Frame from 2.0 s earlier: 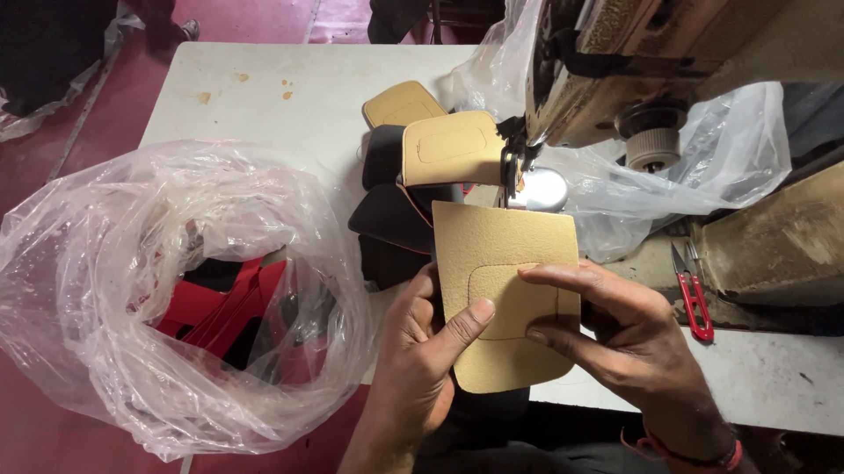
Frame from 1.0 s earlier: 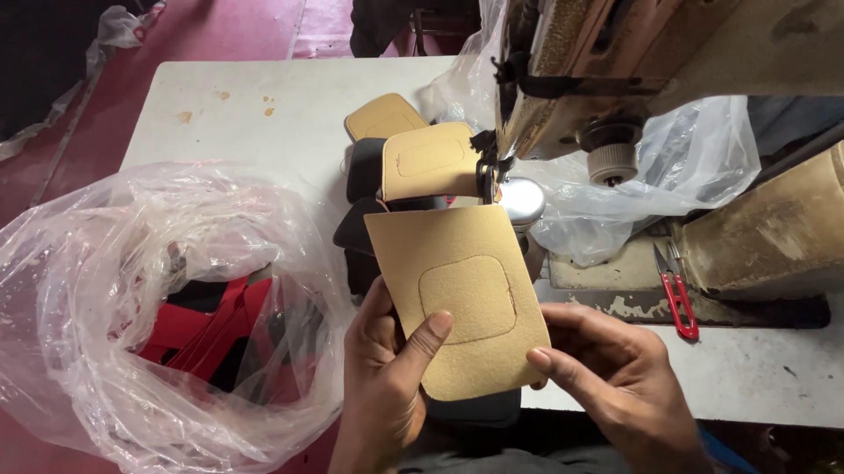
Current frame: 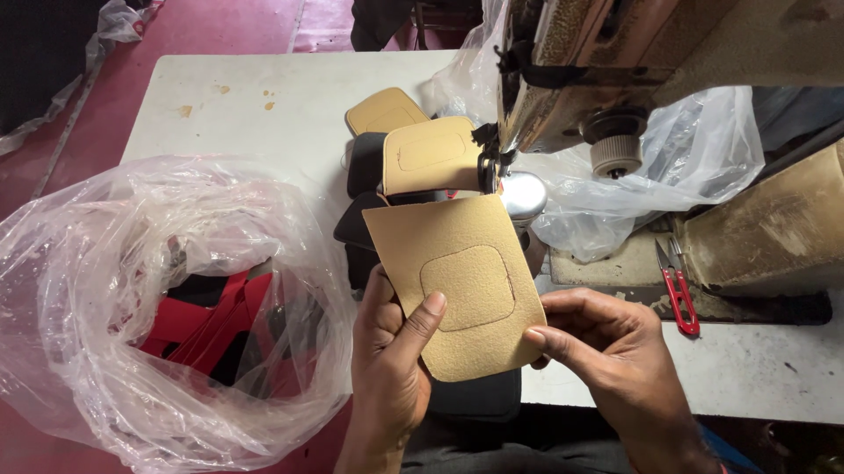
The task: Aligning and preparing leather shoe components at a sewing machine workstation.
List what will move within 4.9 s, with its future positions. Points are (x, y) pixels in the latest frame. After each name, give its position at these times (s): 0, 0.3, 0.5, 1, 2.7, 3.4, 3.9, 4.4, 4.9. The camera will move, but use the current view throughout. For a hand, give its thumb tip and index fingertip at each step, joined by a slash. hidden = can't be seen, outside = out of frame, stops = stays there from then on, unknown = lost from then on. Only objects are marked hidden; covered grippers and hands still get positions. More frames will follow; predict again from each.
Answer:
tan leather piece with black backing: (462, 284) (463, 282) (461, 284) (456, 300) (441, 246) (442, 224) (437, 200) (434, 167) (427, 136)
left hand: (436, 304)/(428, 250) (439, 302)/(410, 241) (448, 304)/(456, 267) (460, 300)/(458, 251) (439, 246)/(449, 193) (435, 227)/(440, 182) (431, 237)/(439, 204) (437, 205)/(441, 163) (437, 184)/(436, 140)
right hand: (531, 340)/(522, 316) (531, 335)/(524, 315) (530, 338)/(522, 320) (517, 344)/(500, 316) (832, 359)/(803, 350) (498, 236)/(478, 236) (497, 234)/(482, 234) (494, 230)/(476, 241) (492, 221)/(471, 233)

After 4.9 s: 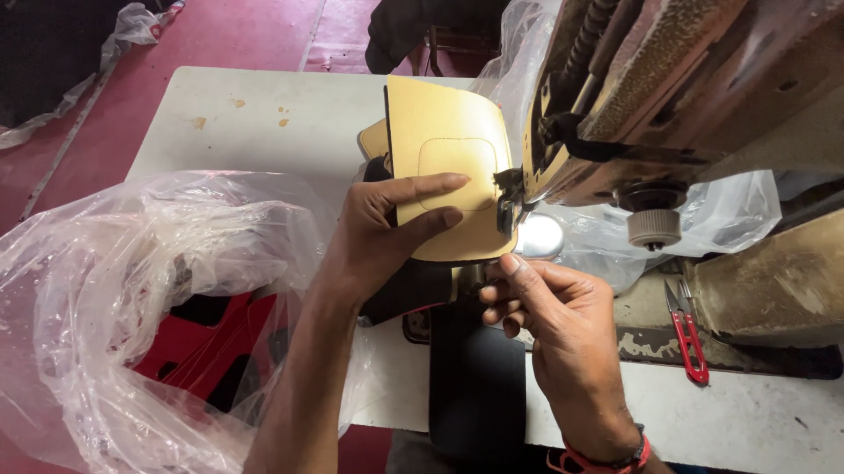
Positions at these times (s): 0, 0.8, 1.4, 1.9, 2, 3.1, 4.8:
tan leather piece with black backing: (451, 174) (419, 238) (427, 233) (434, 220) (433, 219) (448, 274) (460, 179)
left hand: (458, 222)/(459, 178) (473, 280)/(458, 249) (387, 256)/(343, 207) (386, 240)/(390, 223) (384, 242)/(387, 221) (463, 355)/(453, 295) (487, 222)/(491, 187)
right hand: (511, 262)/(488, 270) (492, 314)/(489, 297) (510, 278)/(489, 281) (512, 264)/(496, 273) (515, 263)/(496, 274) (517, 270)/(497, 271) unknown

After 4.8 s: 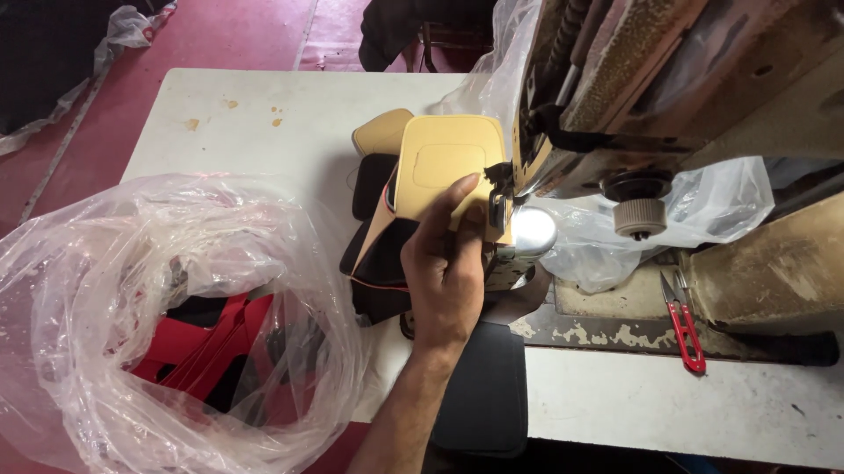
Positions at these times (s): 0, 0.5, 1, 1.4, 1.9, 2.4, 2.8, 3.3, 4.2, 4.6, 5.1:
tan leather piece with black backing: (450, 171) (451, 178) (457, 209) stops
black fabric panel: (485, 387) (485, 387) (485, 387) (483, 386) (484, 395) (450, 379) (477, 399) (498, 380) (449, 351) (458, 356) (468, 363)
dark fabric strip: (522, 300) (522, 300) (522, 300) (522, 300) (522, 300) (517, 307) (528, 308) (418, 402) hidden hidden hidden
left hand: (478, 213)/(481, 178) (482, 222)/(486, 188) (465, 285)/(426, 249) (484, 361)/(428, 337) (468, 366)/(443, 334) (442, 358)/(449, 336) (474, 374)/(486, 358) (482, 373)/(495, 357) (460, 337)/(456, 305) (441, 335)/(449, 310) (218, 319)/(198, 300)

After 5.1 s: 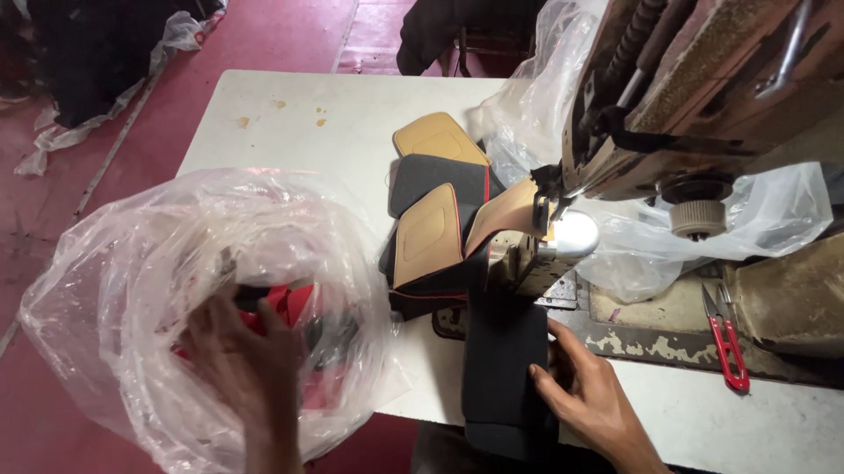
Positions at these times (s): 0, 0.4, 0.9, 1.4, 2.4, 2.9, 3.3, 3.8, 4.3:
clear plastic bag of red pieces: (218, 316) (188, 264) (197, 295) (206, 301) (217, 299) (216, 293) (221, 298) (222, 301) (225, 289)
stack of red and tan leather pieces: (264, 311) (264, 311) (264, 311) (264, 311) (267, 293) (263, 291) (266, 294) (274, 293) (273, 267)
left hand: (259, 309)/(241, 290) (213, 229)/(138, 181) (234, 267)/(206, 267) (288, 289)/(260, 266) (299, 354)/(318, 340) (280, 351)/(342, 324) (327, 371)/(341, 297) (309, 377)/(319, 347) (283, 325)/(276, 312)
right hand: (536, 375)/(542, 323) (534, 376)/(537, 327) (532, 378)/(535, 331) stops

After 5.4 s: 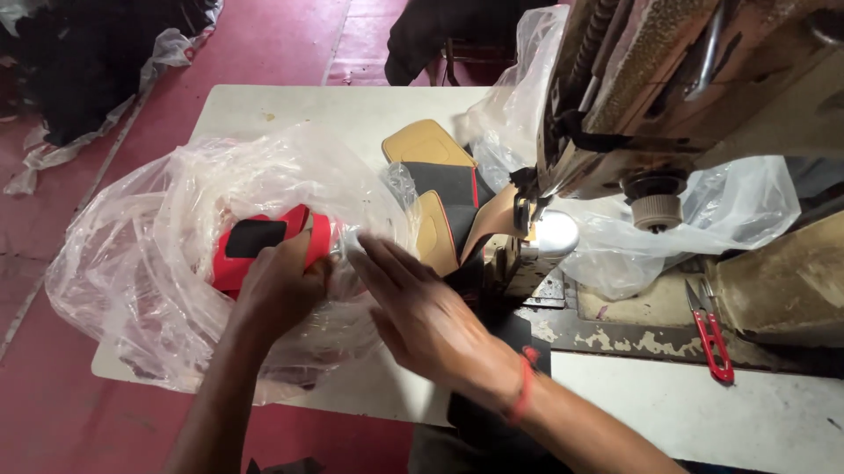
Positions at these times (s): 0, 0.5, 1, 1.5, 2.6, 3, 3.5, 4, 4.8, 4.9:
black fabric panel: (501, 342) (501, 342) (501, 342) (501, 342) (501, 342) (501, 342) (501, 342) (532, 387) (531, 374) (526, 370)
clear plastic bag of red pieces: (231, 263) (229, 250) (232, 258) (260, 294) (250, 264) stops
stack of red and tan leather pieces: (270, 246) (272, 221) (300, 246) (202, 179) (695, 437) (706, 327) (648, 293) (637, 288) stops
tan leather piece with red underside: hidden hidden hidden hidden outside (650, 429) (654, 401) (634, 388) (635, 418) (668, 404)
left hand: (323, 269)/(307, 268) (257, 208)/(252, 222) (354, 266)/(328, 233) (202, 211)/(188, 200) (581, 414)/(579, 374) (601, 353)/(623, 328) (614, 374)/(632, 329) (524, 365)/(511, 335) (495, 365)/(469, 307) (490, 367)/(478, 316)
right hand: (381, 314)/(354, 259) (388, 285)/(386, 293) (377, 267)/(334, 206) (404, 269)/(384, 254) (676, 416)/(653, 344) (668, 341)/(667, 291) (679, 347)/(670, 301) (620, 433)/(627, 391) (665, 473)/(649, 448) outside/(694, 430)

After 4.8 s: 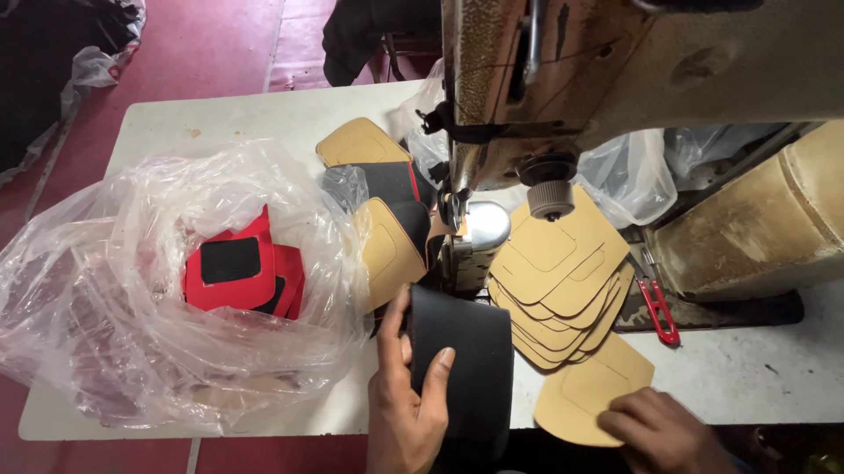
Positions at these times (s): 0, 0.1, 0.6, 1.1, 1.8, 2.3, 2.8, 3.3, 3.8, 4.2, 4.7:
black fabric panel: (460, 365) (452, 362) (429, 306) (480, 293) (463, 416) hidden hidden hidden hidden hidden hidden
tan leather piece with red underside: (593, 391) (620, 374) (493, 365) (494, 349) (471, 304) (462, 329) (471, 332) (469, 333) (423, 316) (421, 318) (421, 334)
left hand: (444, 359)/(413, 304) (439, 362)/(421, 312) (455, 361)/(471, 339) (452, 349)/(469, 323) (406, 353)/(439, 309) (360, 326)/(429, 297) (446, 359)/(450, 306) (450, 362)/(451, 321) (416, 352)/(402, 298) (410, 353)/(397, 297) (410, 369)/(387, 300)
right hand: (625, 441)/(608, 418) (679, 434)/(643, 396) (516, 444)/(508, 430) (532, 388)/(557, 321) (503, 341)/(485, 275) (497, 359)/(477, 297) (507, 365)/(491, 297) (502, 366)/(489, 308) (501, 376)/(481, 338) (500, 372)/(482, 341) (502, 384)/(486, 360)

